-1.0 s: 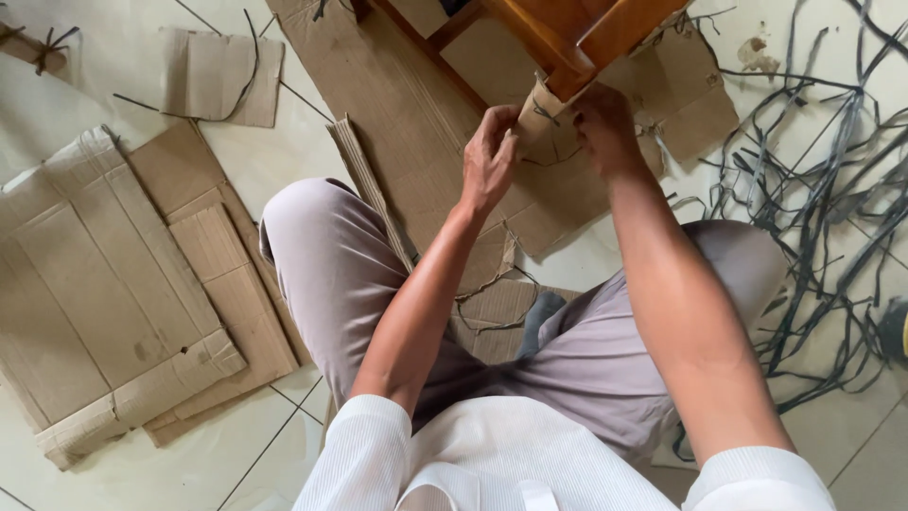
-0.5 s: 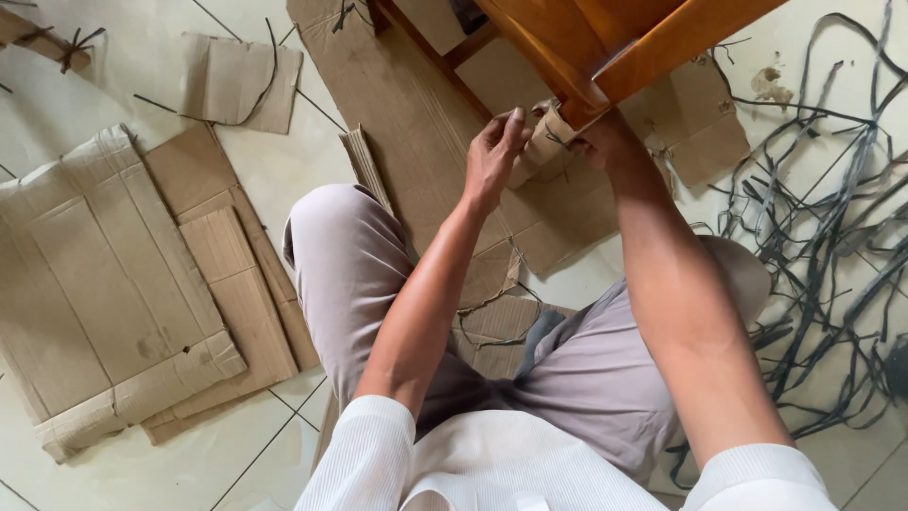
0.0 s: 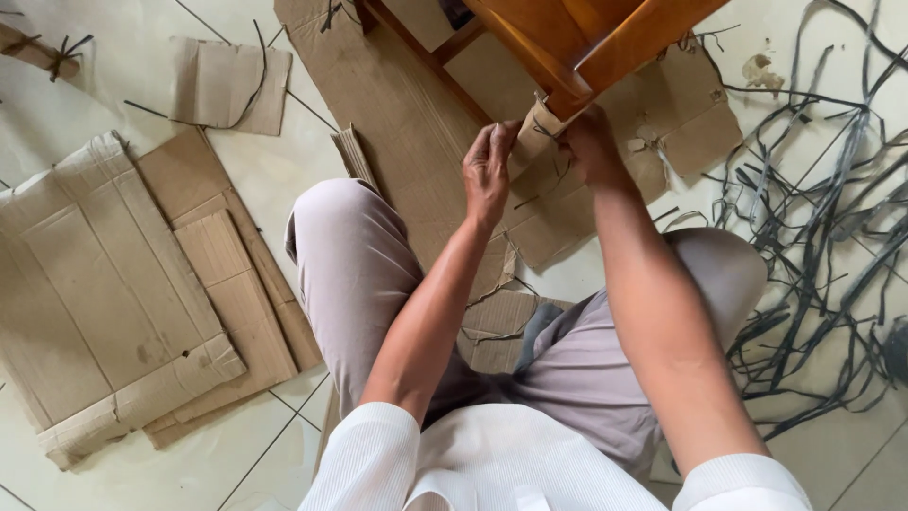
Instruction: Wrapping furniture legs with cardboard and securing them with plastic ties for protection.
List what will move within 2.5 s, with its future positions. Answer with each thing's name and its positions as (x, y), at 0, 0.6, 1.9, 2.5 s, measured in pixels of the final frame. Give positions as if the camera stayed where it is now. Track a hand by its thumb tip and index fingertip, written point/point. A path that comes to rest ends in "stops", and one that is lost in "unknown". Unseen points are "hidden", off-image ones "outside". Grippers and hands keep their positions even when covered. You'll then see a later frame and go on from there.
thin black plastic tie: (536, 196) (545, 163) (534, 159) (528, 152)
left hand: (499, 128)/(516, 121) (506, 141)/(514, 135) (526, 168)/(510, 157) (532, 174)/(531, 157)
right hand: (559, 104)/(553, 113) (566, 150)/(561, 152) (527, 153)/(528, 154) (532, 151)/(529, 153)

